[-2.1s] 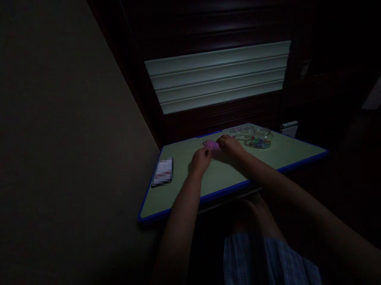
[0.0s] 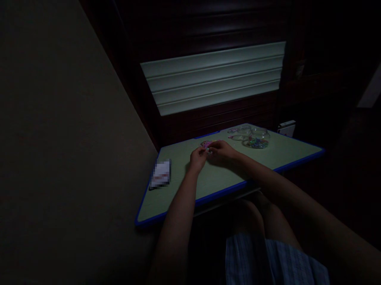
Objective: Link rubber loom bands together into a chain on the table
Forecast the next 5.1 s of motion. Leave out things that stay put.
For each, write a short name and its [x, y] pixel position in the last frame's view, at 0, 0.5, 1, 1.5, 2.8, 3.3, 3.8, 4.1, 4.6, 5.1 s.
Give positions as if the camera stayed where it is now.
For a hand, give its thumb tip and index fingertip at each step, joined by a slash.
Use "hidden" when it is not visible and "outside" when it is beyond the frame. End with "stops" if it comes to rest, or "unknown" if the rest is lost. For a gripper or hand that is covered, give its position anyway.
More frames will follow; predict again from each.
left hand: [209, 151]/[208, 151] [209, 152]/[208, 152] [207, 151]/[207, 151] [202, 143]/[205, 149] [207, 153]/[209, 152] [207, 152]/[210, 150] [209, 151]/[210, 149] [209, 151]/[209, 150] [206, 150]/[207, 149] [206, 151]/[207, 151]

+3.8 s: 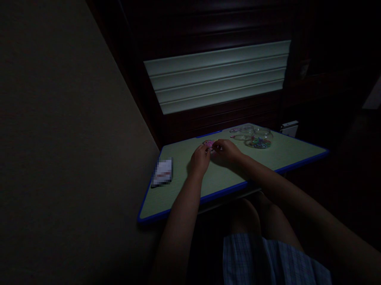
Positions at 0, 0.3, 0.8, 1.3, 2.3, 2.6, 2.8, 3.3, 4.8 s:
loom band with pale bead: [211, 150] [212, 149] [211, 149] [211, 148] [220, 142] [237, 130] hidden hidden hidden
right hand: [215, 149]/[213, 150] [214, 146]/[213, 147] [213, 148]/[213, 151] [212, 149]/[210, 147] [222, 142]/[221, 143] [240, 130]/[238, 131] [253, 126]/[251, 126] [265, 128]/[262, 126] [226, 144]/[223, 143]

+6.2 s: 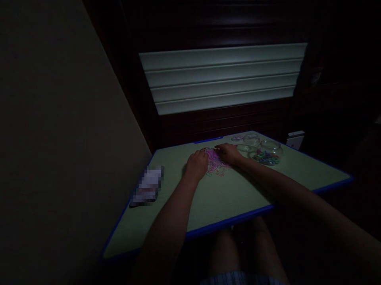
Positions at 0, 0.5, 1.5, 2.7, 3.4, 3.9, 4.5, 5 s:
left hand: [207, 159]/[207, 158] [208, 160]/[208, 158] [209, 153]/[210, 154] [217, 154]/[216, 155] [214, 158]/[217, 156] stops
right hand: [219, 151]/[216, 148] [221, 151]/[219, 150] [219, 151]/[217, 150] [219, 155]/[216, 155] [219, 151]/[216, 152] [219, 150]/[217, 152] [217, 156]/[214, 154] [217, 157]/[214, 156]

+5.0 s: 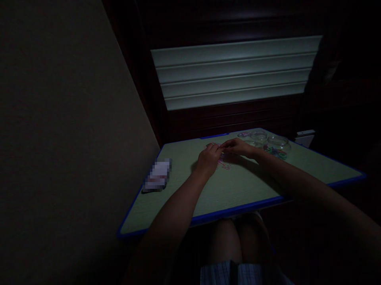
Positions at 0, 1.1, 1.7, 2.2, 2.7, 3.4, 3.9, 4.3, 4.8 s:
right hand: [223, 151]/[220, 150] [226, 147]/[225, 148] [226, 147]/[224, 148] [225, 149]/[224, 149] [223, 144]/[222, 143] [223, 147]/[221, 145] [222, 151]/[220, 148] [224, 146]/[220, 146] [221, 142]/[221, 144]

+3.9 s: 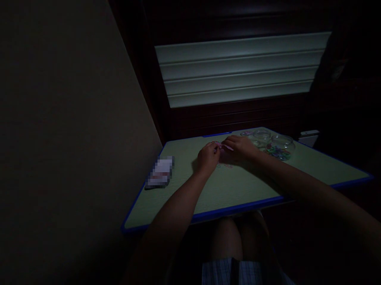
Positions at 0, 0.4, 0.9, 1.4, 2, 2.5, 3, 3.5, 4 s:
loom band with orange bead: [221, 146] [222, 145] [222, 144] [221, 145] [220, 144] [229, 138] [272, 127] hidden hidden
right hand: [225, 149]/[223, 146] [227, 145]/[223, 144] [224, 140]/[224, 143] [221, 145]/[222, 146] [222, 146]/[220, 143] [234, 140]/[232, 141] [276, 124]/[277, 124] [285, 129]/[283, 129] [273, 124]/[272, 125]

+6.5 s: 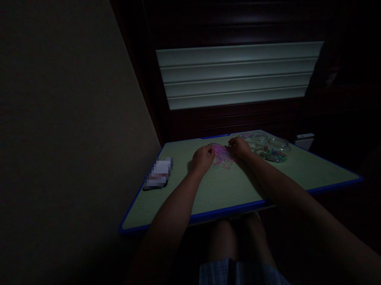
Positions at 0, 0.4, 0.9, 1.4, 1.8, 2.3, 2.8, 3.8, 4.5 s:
loom band with red bead: [229, 146] [226, 144] [214, 144] [214, 145] [212, 146] stops
left hand: [213, 151]/[214, 151] [213, 151]/[214, 151] [211, 149]/[212, 149] [212, 148]/[213, 150] [212, 148]/[213, 149] [209, 147]/[210, 147] stops
right hand: [231, 145]/[229, 143] [230, 143]/[227, 142] [216, 142]/[214, 142] [215, 144]/[213, 145] [214, 144]/[213, 145] [210, 146]/[210, 147] [210, 144]/[209, 146] [212, 145]/[212, 145] [210, 148]/[212, 149]

